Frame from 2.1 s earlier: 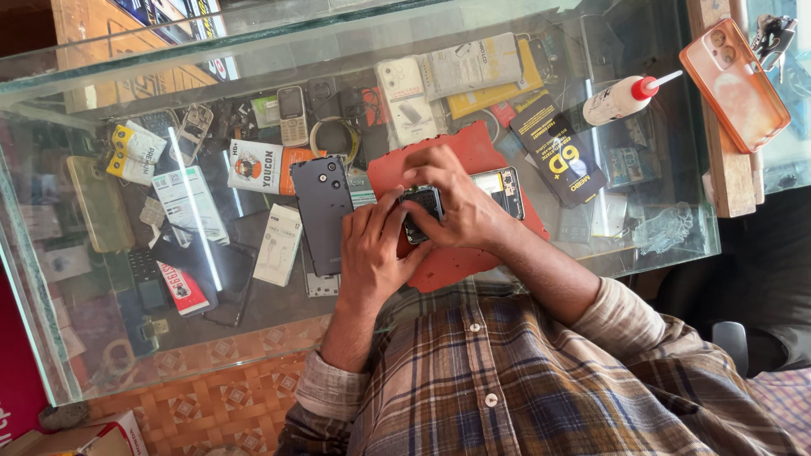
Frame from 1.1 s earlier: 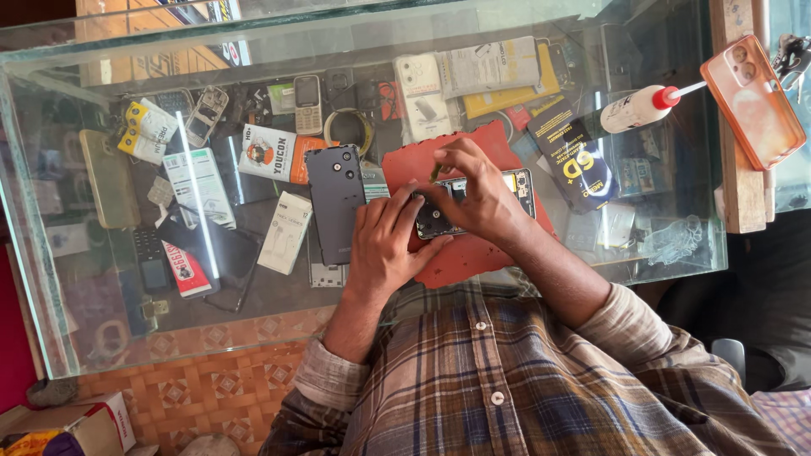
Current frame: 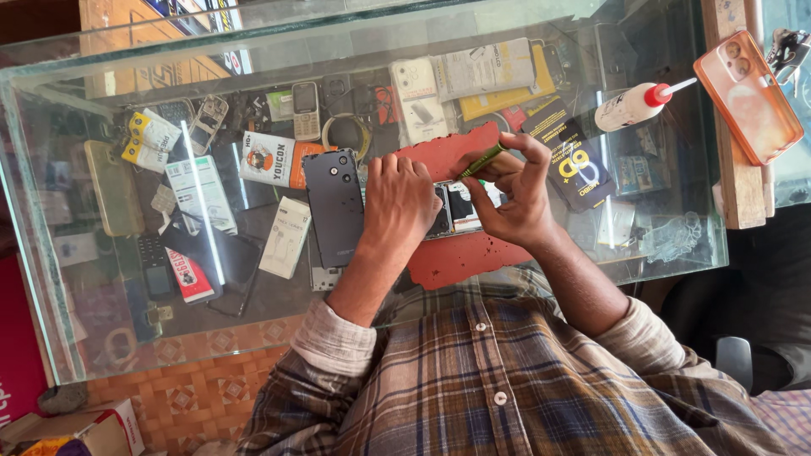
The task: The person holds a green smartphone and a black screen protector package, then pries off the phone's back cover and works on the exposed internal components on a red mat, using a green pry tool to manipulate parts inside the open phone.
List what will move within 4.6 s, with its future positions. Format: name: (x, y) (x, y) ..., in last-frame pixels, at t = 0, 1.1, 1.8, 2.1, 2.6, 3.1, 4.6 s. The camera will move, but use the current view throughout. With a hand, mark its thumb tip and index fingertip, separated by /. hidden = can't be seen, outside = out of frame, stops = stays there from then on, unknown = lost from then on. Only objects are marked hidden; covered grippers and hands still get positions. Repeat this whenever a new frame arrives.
green precision screwdriver: (482, 161) hidden hidden (420, 179) (430, 187) (468, 148) hidden
left hand: (430, 196)/(413, 180) (340, 216)/(338, 207) (441, 244)/(411, 205) (442, 244)/(411, 206) (440, 243)/(410, 203) (416, 207)/(412, 194) (334, 219)/(327, 211)
right hand: (468, 181)/(504, 137) (427, 204)/(420, 189) (416, 202)/(418, 172) (419, 191)/(424, 162) (425, 195)/(421, 165) (458, 169)/(488, 127) (443, 242)/(446, 226)

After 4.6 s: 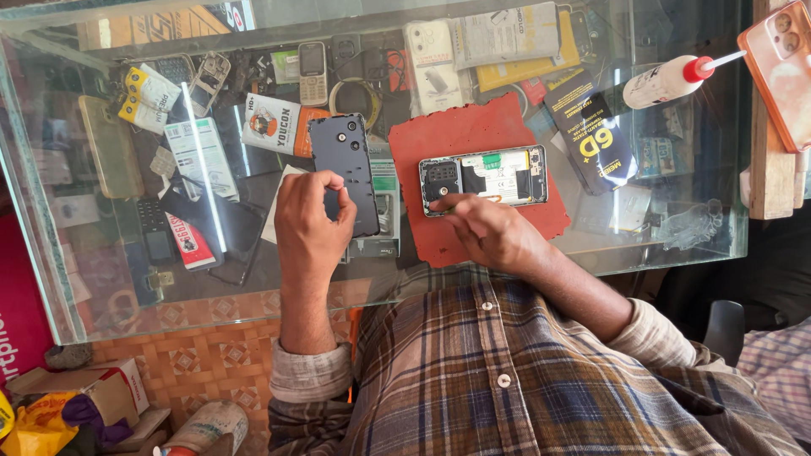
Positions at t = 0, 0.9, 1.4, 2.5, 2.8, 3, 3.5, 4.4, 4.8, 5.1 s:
green precision screwdriver: hidden hidden hidden (490, 175) (494, 171) (488, 168) (449, 185) hidden hidden hidden
left hand: (339, 190)/(332, 182) (432, 230)/(428, 211) (431, 224)/(431, 205) (439, 210)/(433, 213) (431, 202)/(429, 204) (430, 204)/(426, 197) (337, 192)/(325, 187) (423, 223)/(399, 193) (423, 222)/(402, 199) (423, 219)/(402, 202)
right hand: (451, 220)/(456, 203) (440, 214)/(447, 190) (446, 224)/(447, 209) (482, 192)/(511, 159) (485, 187)/(516, 147) (475, 187)/(510, 143) (443, 201)/(459, 171) (427, 213)/(437, 191) (425, 210)/(428, 188) (428, 205)/(435, 179)

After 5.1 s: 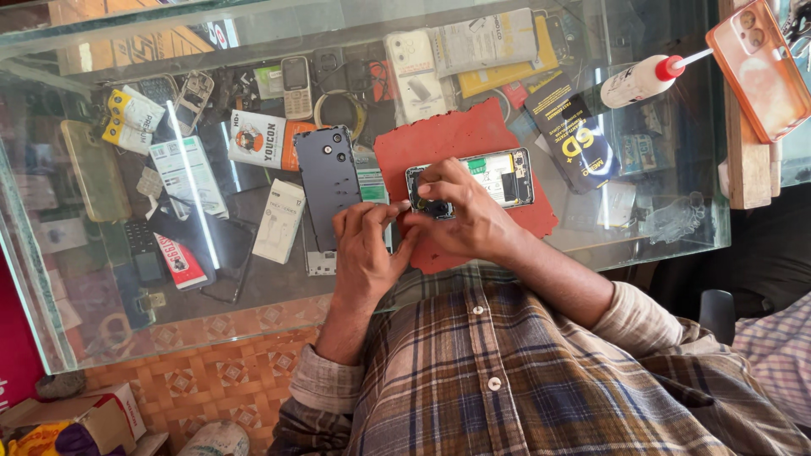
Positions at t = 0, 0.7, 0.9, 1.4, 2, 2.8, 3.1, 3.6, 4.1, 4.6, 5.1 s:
left hand: (414, 226)/(392, 210) (417, 229)/(396, 211) (412, 229)/(399, 206) (420, 228)/(407, 213) (415, 218)/(411, 218) (417, 220)/(404, 214) (410, 214)/(404, 214) (418, 214)/(405, 210) (331, 204)/(324, 198) (327, 212)/(330, 197) (409, 237)/(407, 226)
right hand: (418, 212)/(423, 186) (420, 217)/(415, 199) (415, 215)/(421, 189) (428, 212)/(424, 193) (453, 201)/(456, 170) (436, 212)/(459, 179) (440, 211)/(464, 178) (441, 210)/(464, 176) (429, 219)/(445, 191) (424, 238)/(403, 229) (417, 224)/(420, 199)

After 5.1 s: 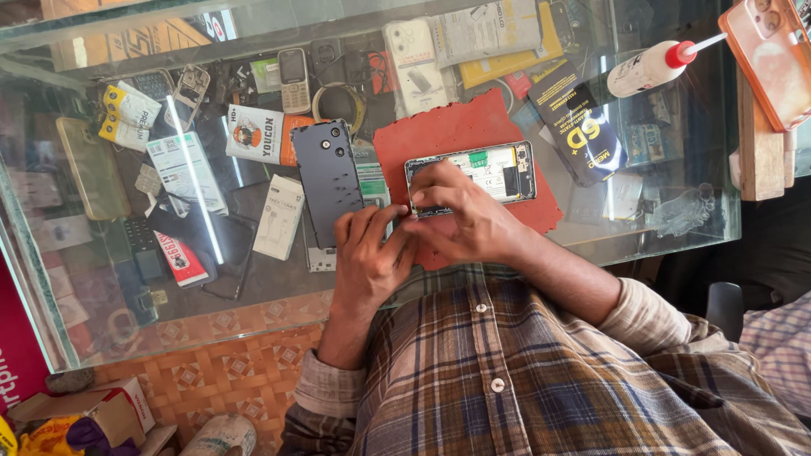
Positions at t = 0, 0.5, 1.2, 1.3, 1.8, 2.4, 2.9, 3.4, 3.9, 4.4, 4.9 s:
green precision screwdriver: hidden hidden hidden hidden (537, 160) (583, 174) (534, 193) (532, 195) (553, 172) (521, 162) (497, 176)
left hand: (411, 232)/(409, 221) (415, 229)/(411, 215) (409, 233)/(410, 218) (411, 228)/(409, 219) (409, 210)/(408, 212) (349, 201)/(343, 199) (434, 207)/(420, 178) (472, 217)/(471, 183) (466, 221)/(459, 191) stops
right hand: (418, 220)/(420, 194) (424, 222)/(420, 201) (417, 223)/(423, 197) (411, 218)/(420, 193) (520, 175)/(574, 147) (560, 187)/(619, 160) (534, 204)/(538, 190) (536, 203)/(539, 194) (536, 183)/(560, 161) (509, 175)/(545, 156) (490, 189)/(510, 175)

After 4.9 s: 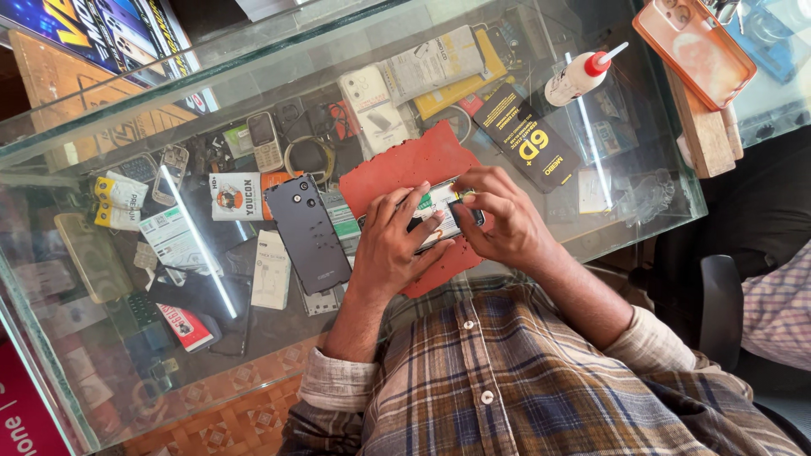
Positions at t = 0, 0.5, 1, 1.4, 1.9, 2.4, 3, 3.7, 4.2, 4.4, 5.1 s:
green precision screwdriver: (465, 196) (467, 194) (469, 191) (471, 189) (473, 185) (475, 180) (512, 161) (493, 182) (488, 188) (488, 190) (491, 180)
left hand: (452, 242)/(439, 217) (451, 242)/(440, 216) (453, 243)/(440, 217) (454, 244)/(442, 216) (454, 243)/(440, 217) (452, 244)/(442, 216) (464, 203)/(458, 191) (396, 215)/(387, 212) (309, 245)/(307, 231) (317, 243)/(319, 228) (474, 234)/(471, 206)
right hand: (463, 208)/(474, 194) (454, 204)/(473, 181) (469, 201)/(473, 184) (465, 201)/(481, 176) (464, 199)/(473, 178) (460, 197)/(479, 163) (497, 181)/(537, 140) (483, 195)/(510, 167) (478, 190)/(497, 174) (485, 204)/(499, 181) (479, 194)/(504, 162)

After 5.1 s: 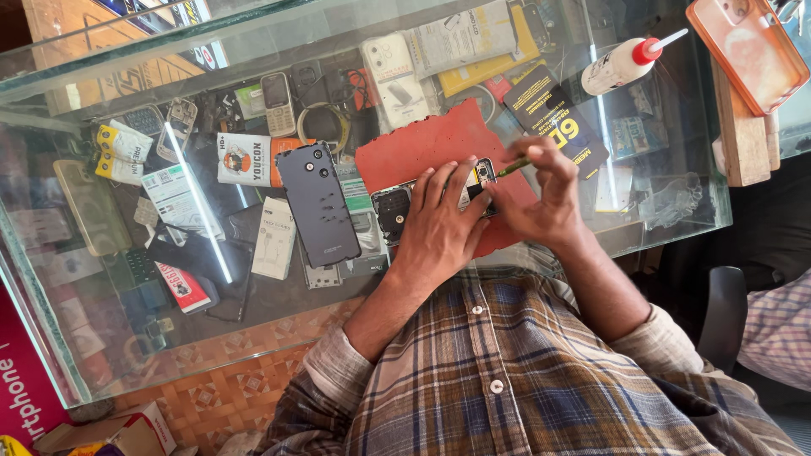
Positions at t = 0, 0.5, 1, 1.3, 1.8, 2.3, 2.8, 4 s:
green precision screwdriver: (512, 167) (508, 175) (533, 174) (522, 191) (550, 183) (532, 186) (530, 185) (520, 178)
left hand: (485, 222)/(486, 192) (484, 221)/(488, 190) (489, 202)/(485, 186) (480, 176)/(482, 178) (481, 168)/(471, 159) (321, 195)/(311, 182) (309, 213)/(298, 207) (371, 216)/(347, 201)
right hand: (496, 181)/(530, 150) (504, 184)/(530, 158) (526, 178)/(558, 149) (517, 202)/(542, 162) (534, 193)/(589, 158) (520, 195)/(563, 178) (518, 194)/(559, 178) (502, 184)/(535, 166)

